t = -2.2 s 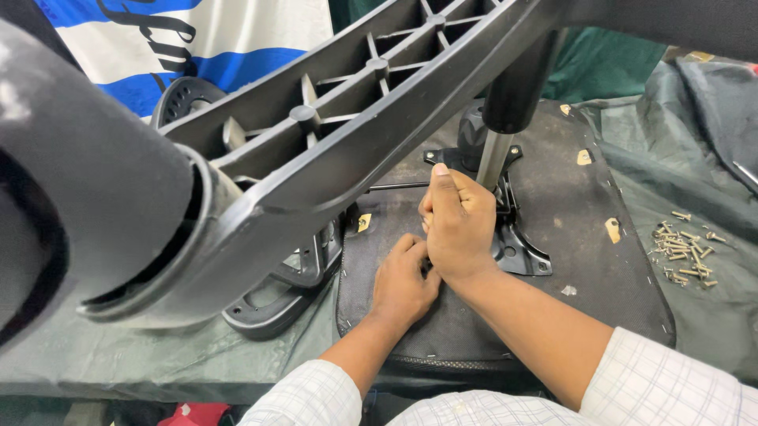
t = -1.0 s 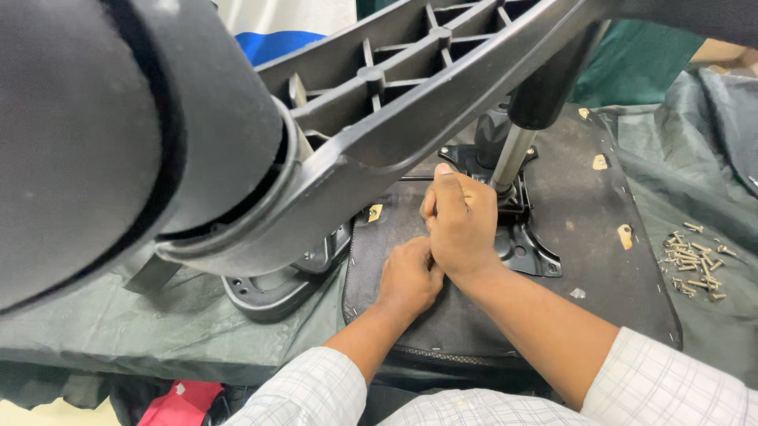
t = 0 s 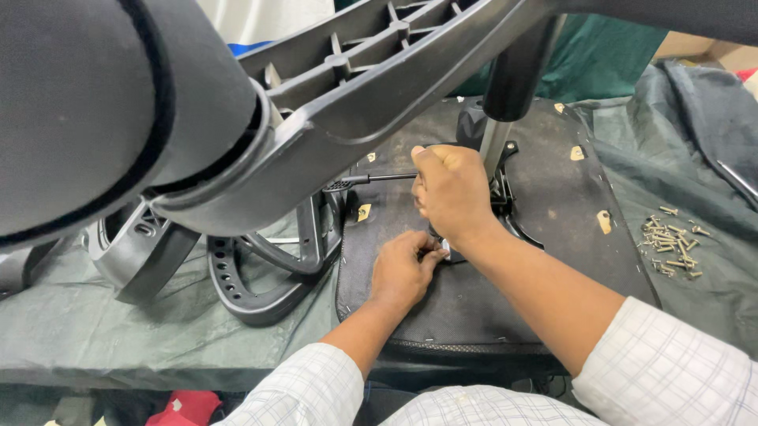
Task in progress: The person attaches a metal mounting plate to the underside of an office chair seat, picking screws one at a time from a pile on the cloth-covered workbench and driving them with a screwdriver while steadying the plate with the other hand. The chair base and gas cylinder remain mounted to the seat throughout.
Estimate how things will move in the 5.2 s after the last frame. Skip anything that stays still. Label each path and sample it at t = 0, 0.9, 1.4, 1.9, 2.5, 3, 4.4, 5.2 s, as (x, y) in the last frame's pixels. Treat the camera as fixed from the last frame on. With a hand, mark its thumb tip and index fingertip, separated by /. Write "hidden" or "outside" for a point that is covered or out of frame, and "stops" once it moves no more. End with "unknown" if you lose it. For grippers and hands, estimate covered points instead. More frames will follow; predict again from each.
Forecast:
red and black screwdriver: (434, 227) (432, 220) (436, 236) (425, 220) (411, 200) (430, 212) (432, 206) (424, 207)
right hand: (417, 148)/(427, 185) (394, 165)/(414, 187) (398, 148)/(419, 185) (397, 156)/(419, 192) (398, 211)/(389, 188) (426, 206)/(416, 169) (410, 215)/(426, 178) (434, 207)/(418, 170)

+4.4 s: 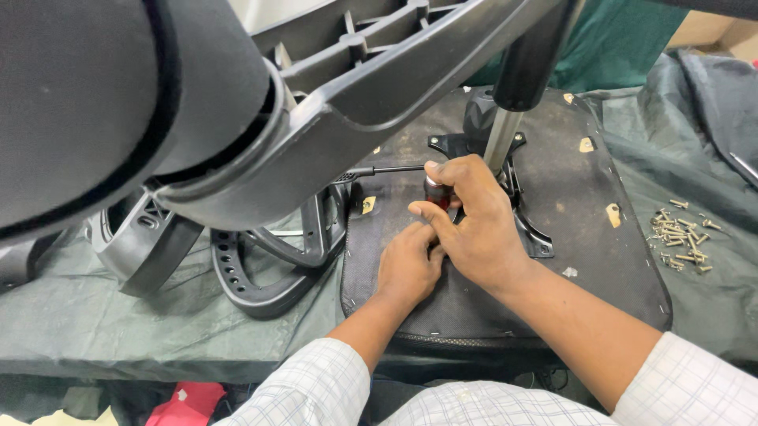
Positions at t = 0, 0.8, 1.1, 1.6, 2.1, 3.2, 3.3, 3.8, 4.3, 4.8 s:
red and black screwdriver: (438, 199) (430, 200) (431, 201) (430, 195) (427, 197) (428, 192) (429, 192) (433, 192) (418, 204) (428, 195)
right hand: (416, 208)/(432, 170) (440, 200)/(424, 162) (438, 199)/(427, 165) (427, 197)/(426, 162) (423, 197)/(413, 157) (430, 196)/(420, 158) (431, 195)/(421, 157) (427, 197)/(429, 160) (422, 214)/(411, 176) (424, 201)/(426, 164)

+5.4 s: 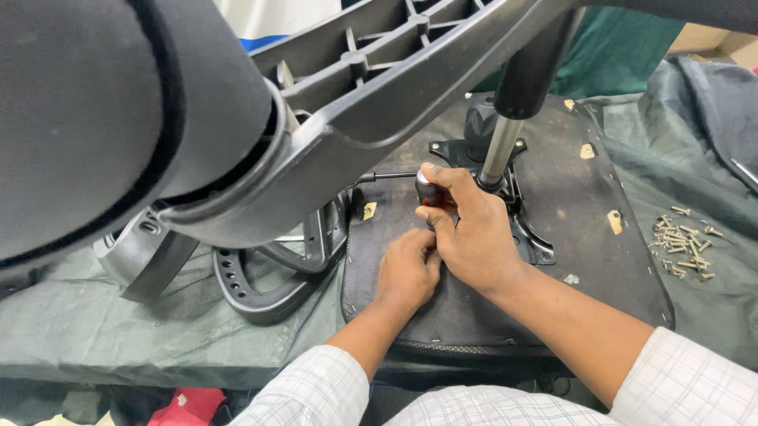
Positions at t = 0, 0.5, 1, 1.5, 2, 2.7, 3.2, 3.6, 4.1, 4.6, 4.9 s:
red and black screwdriver: (431, 201) (436, 202) (461, 200) (506, 277) (501, 273) (499, 277) (499, 277) (505, 277) (517, 295) (530, 309) (538, 300)
left hand: (440, 249)/(438, 244) (445, 254)/(438, 249) (445, 252)/(437, 248) (440, 249)/(442, 245) (444, 253)/(443, 245) (436, 247)/(441, 244) (421, 248)/(430, 231) (426, 263)/(430, 248) (453, 313)/(437, 285) (514, 339)/(497, 306) (564, 323)/(535, 304)
right hand: (427, 208)/(429, 171) (434, 210)/(438, 175) (458, 198)/(480, 161) (502, 227)/(513, 211) (477, 246)/(489, 222) (475, 250)/(487, 222) (474, 252)/(484, 222) (476, 259)/(475, 226) (488, 277)/(485, 242) (513, 278)/(521, 254) (531, 255)/(536, 240)

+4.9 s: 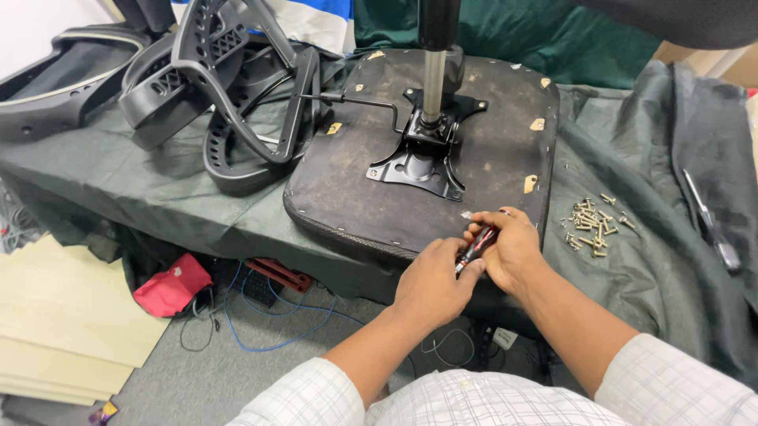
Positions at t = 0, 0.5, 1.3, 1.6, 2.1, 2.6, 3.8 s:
red and black screwdriver: (473, 251) (474, 224) (470, 206) (520, 208) (522, 187) (527, 198) (518, 203)
left hand: (477, 266)/(463, 249) (474, 244)/(462, 231) (461, 224)/(441, 216) (503, 218)/(489, 209) (519, 204)/(494, 208) (519, 212)/(498, 207) (502, 218)/(485, 213)
right hand: (485, 215)/(497, 205) (492, 206)/(504, 193) (541, 259)/(541, 250) (563, 245)/(561, 241) (592, 231)/(588, 224) (586, 226)/(589, 226) (572, 197)/(566, 197)

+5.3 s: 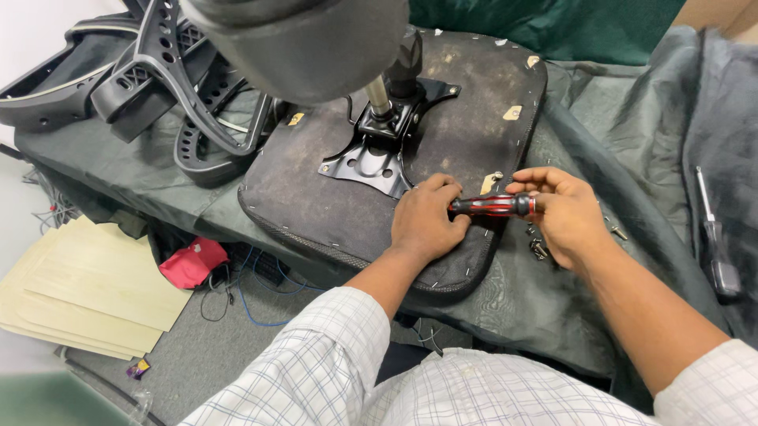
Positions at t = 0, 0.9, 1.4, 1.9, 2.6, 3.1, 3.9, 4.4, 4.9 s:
red and black screwdriver: (486, 206) (590, 140) (587, 126) (577, 125) (561, 121) (567, 111) (563, 109) (544, 106) (537, 118)
left hand: (463, 217)/(459, 196) (512, 188)/(503, 164) (519, 179)/(518, 172) (513, 180)/(511, 175) (507, 182)/(505, 173) stops
right hand: (526, 193)/(515, 177) (617, 122)/(656, 87) (610, 112)/(641, 62) (595, 118)/(612, 69) (560, 121)/(577, 71) (585, 102)/(594, 40) (592, 102)/(592, 67) (555, 97)/(564, 64) (534, 106)/(554, 82)

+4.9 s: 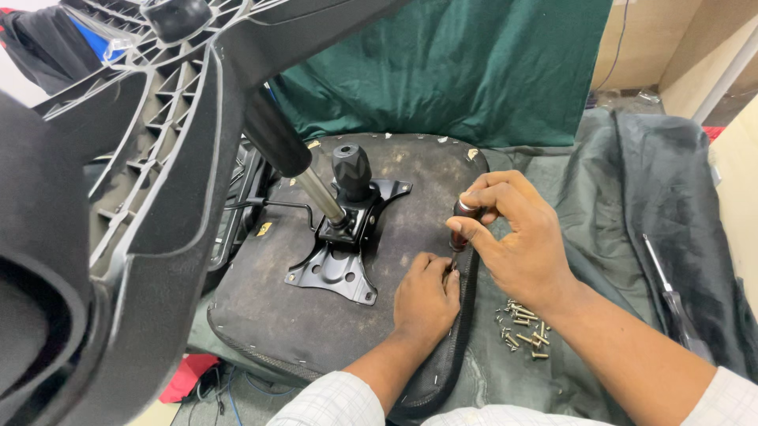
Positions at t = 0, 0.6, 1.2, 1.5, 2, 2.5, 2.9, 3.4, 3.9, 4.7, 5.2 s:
red and black screwdriver: (461, 233) (459, 235) (456, 236) (461, 238) (450, 228) (444, 227) (452, 223) (444, 221) (449, 228) stops
right hand: (456, 222)/(468, 202) (446, 220)/(463, 207) (473, 220)/(458, 212) (449, 225)/(460, 211) (453, 207)/(452, 194) (438, 207)/(445, 187) (450, 195)/(455, 180) (438, 202)/(445, 180) (441, 214)/(452, 197) (450, 204)/(457, 189) (431, 217)/(448, 196)

